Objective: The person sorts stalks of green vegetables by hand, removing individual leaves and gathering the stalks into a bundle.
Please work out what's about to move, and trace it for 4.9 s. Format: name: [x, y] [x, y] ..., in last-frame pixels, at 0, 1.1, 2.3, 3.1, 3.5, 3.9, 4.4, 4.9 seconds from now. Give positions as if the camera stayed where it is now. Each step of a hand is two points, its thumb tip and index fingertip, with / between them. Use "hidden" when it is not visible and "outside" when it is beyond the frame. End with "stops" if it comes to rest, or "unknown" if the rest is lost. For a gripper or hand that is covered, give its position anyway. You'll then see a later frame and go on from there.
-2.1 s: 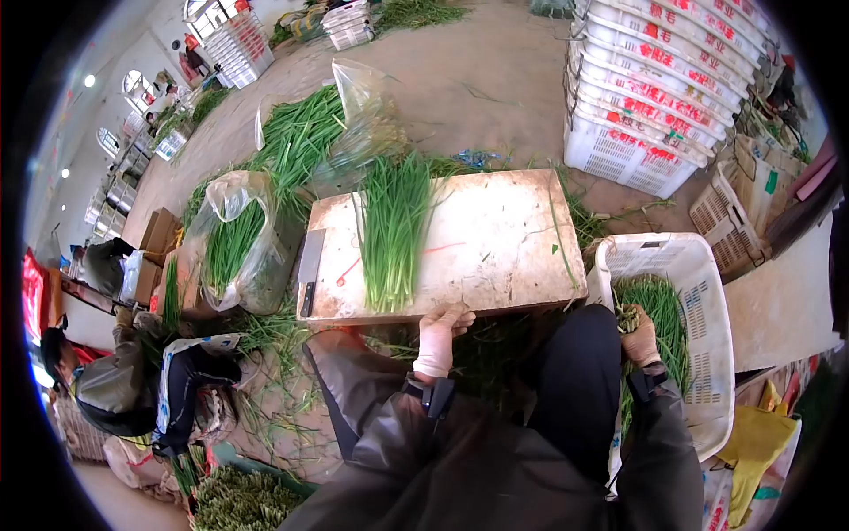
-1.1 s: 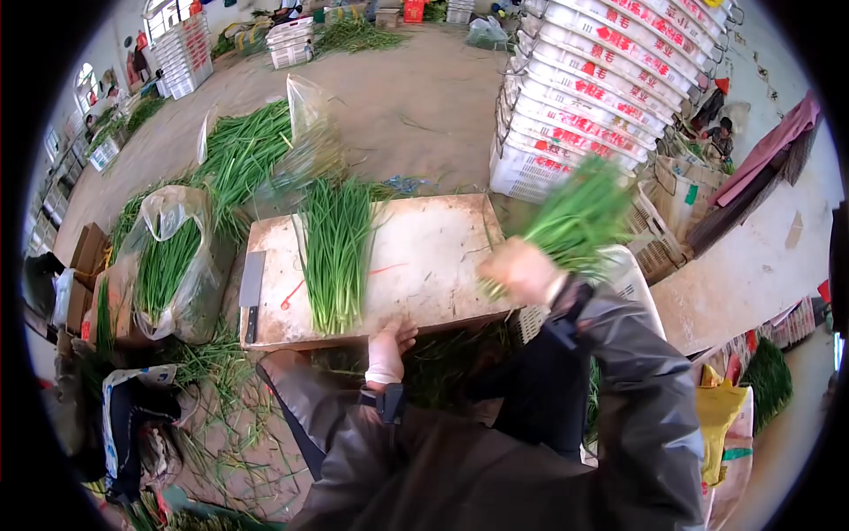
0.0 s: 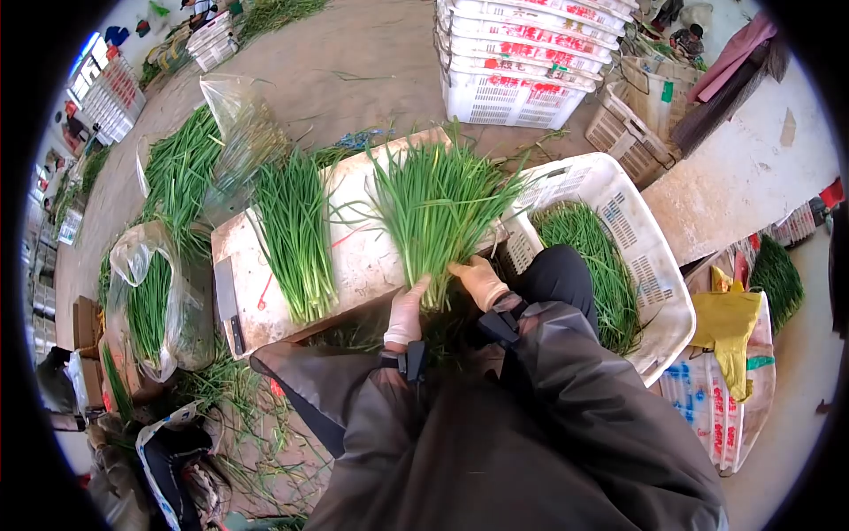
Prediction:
bunch of green stalks: [438, 215] [421, 218] [420, 218] [413, 225] [414, 228] [408, 227] stops
left hand: [421, 276]/[431, 273] [432, 280]/[443, 276] [427, 295]/[435, 289] [417, 298]/[425, 291] stops
right hand: [450, 261]/[454, 263] [460, 277]/[465, 274] [487, 243]/[491, 237] [501, 156]/[511, 150] [467, 284]/[479, 278] [464, 253]/[457, 252] [463, 258]/[454, 249] [452, 259]/[458, 250]

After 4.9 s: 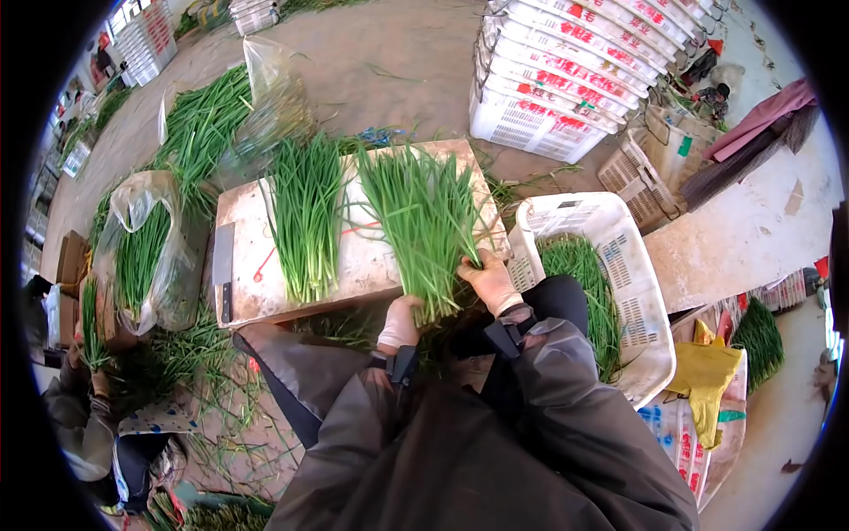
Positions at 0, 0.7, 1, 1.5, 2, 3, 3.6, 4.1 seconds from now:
bunch of green stalks: [422, 226] [423, 229] [423, 229] [424, 226] [421, 223] [427, 225] [430, 213] [443, 215]
left hand: [417, 300]/[429, 294] [422, 297]/[432, 292] [424, 296]/[434, 293] [427, 294]/[436, 287] [429, 292]/[434, 286] [429, 285]/[435, 287] [429, 277]/[443, 279] [423, 275]/[432, 274]
right hand: [460, 267]/[466, 260] [509, 212]/[511, 205] [447, 285]/[458, 274] [462, 275]/[462, 271] [546, 159]/[544, 156] [457, 262]/[474, 243] [438, 296]/[464, 268] [472, 263]/[468, 244]

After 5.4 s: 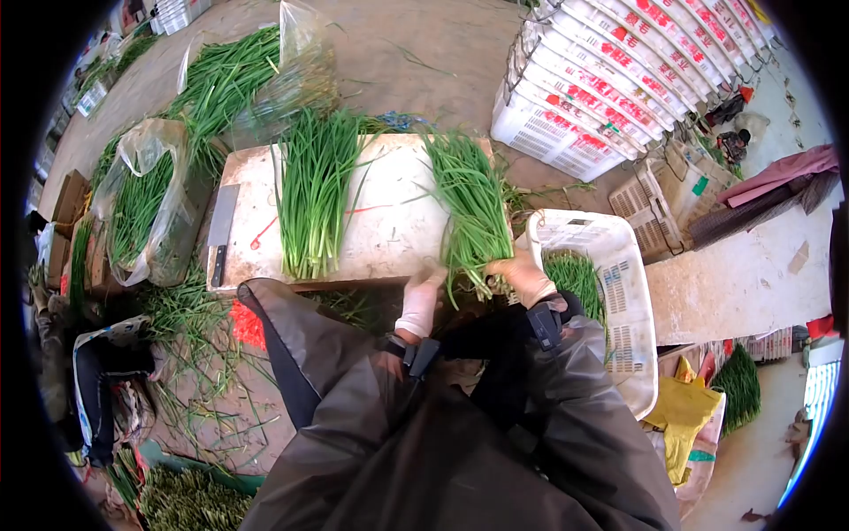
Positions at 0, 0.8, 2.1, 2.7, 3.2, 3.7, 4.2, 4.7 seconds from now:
bunch of green stalks: [474, 212] [456, 215] [454, 225] [454, 222] [451, 220] stops
left hand: [442, 268]/[439, 269] [462, 282]/[480, 280] [449, 286]/[468, 277] [449, 286]/[457, 283] [453, 286]/[461, 279] [445, 290]/[450, 285] [443, 287]/[452, 284] [452, 284]/[452, 288]
right hand: [485, 269]/[483, 251] [469, 288]/[472, 272] [484, 270]/[482, 268] [487, 264]/[476, 262] [465, 272]/[465, 259] [482, 271]/[481, 263] [469, 286]/[472, 276] [477, 268]/[480, 267]

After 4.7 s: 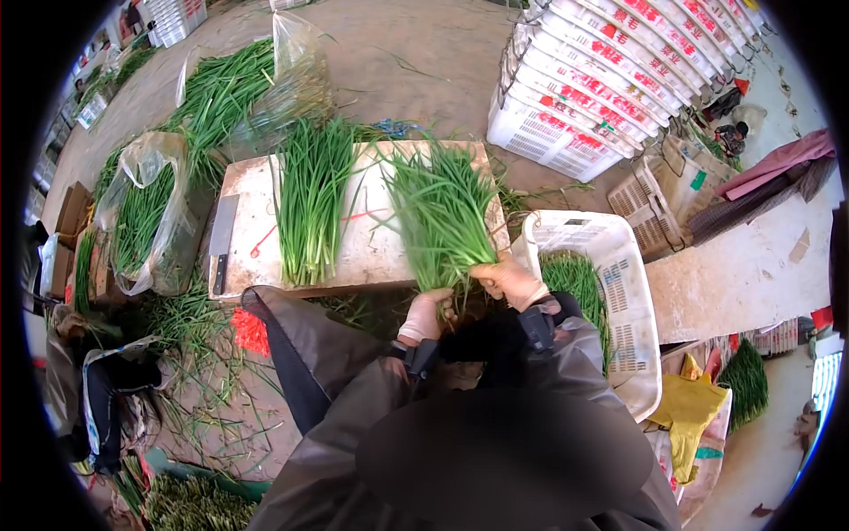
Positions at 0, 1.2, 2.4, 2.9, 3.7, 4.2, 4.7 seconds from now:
bunch of green stalks: [440, 219] [444, 220] [402, 262] [404, 262] [392, 270] [394, 273] [393, 263]
smaller bunch of green stalks: hidden [485, 206] [495, 239] stops
left hand: [448, 287]/[448, 291] [467, 284]/[465, 281] [401, 329]/[412, 328] [396, 326]/[405, 333] [380, 342]/[383, 338] [381, 343]/[396, 339] [389, 340]/[393, 338]
right hand: [471, 270]/[473, 269] [466, 262]/[469, 268] [410, 323]/[415, 317] [398, 360]/[404, 352] [473, 264]/[478, 268] [405, 335]/[405, 325] [418, 325]/[420, 318]

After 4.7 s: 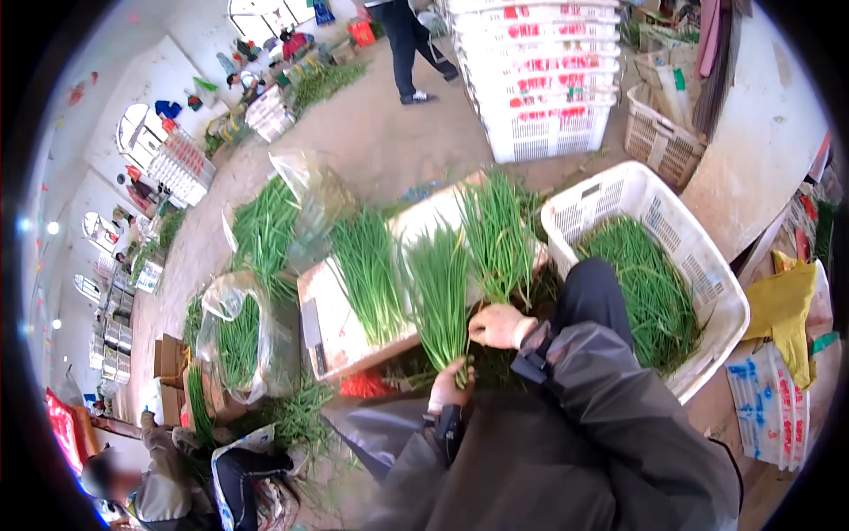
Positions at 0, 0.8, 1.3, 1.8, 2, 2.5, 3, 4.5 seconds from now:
right hand: [472, 337]/[474, 332] [502, 365]/[504, 352] [471, 335]/[477, 332] [465, 351]/[477, 335] [464, 353]/[475, 331] [483, 333]/[488, 314] [473, 346]/[466, 340] [464, 346]/[469, 342]

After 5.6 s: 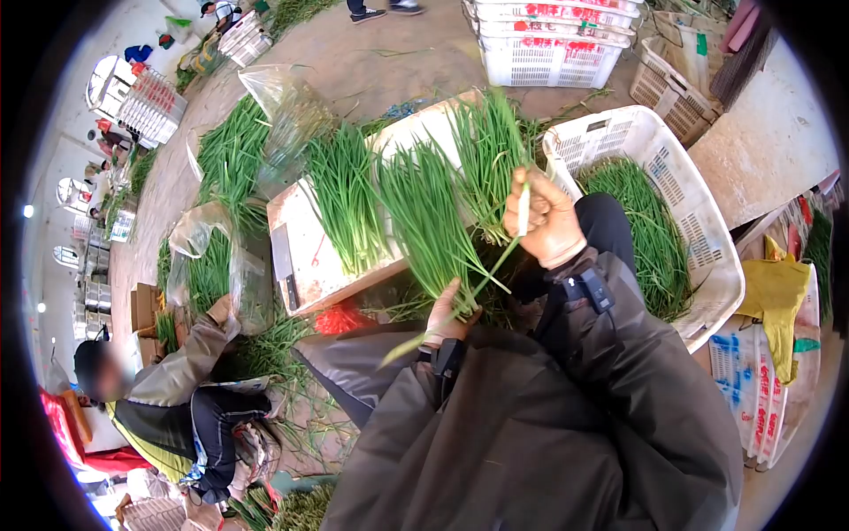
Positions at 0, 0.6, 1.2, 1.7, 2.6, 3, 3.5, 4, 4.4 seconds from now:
left hand: [459, 284]/[461, 284] [434, 285]/[446, 278] [438, 281]/[445, 279] [434, 273]/[455, 272] [444, 284]/[457, 278] stops
right hand: [536, 176]/[522, 176] [498, 304]/[500, 300] [460, 287]/[469, 297] [447, 290]/[457, 273] [471, 287]/[475, 280] [475, 278]/[480, 277] [474, 276]/[480, 273] [468, 282]/[475, 275] [462, 293]/[469, 287]

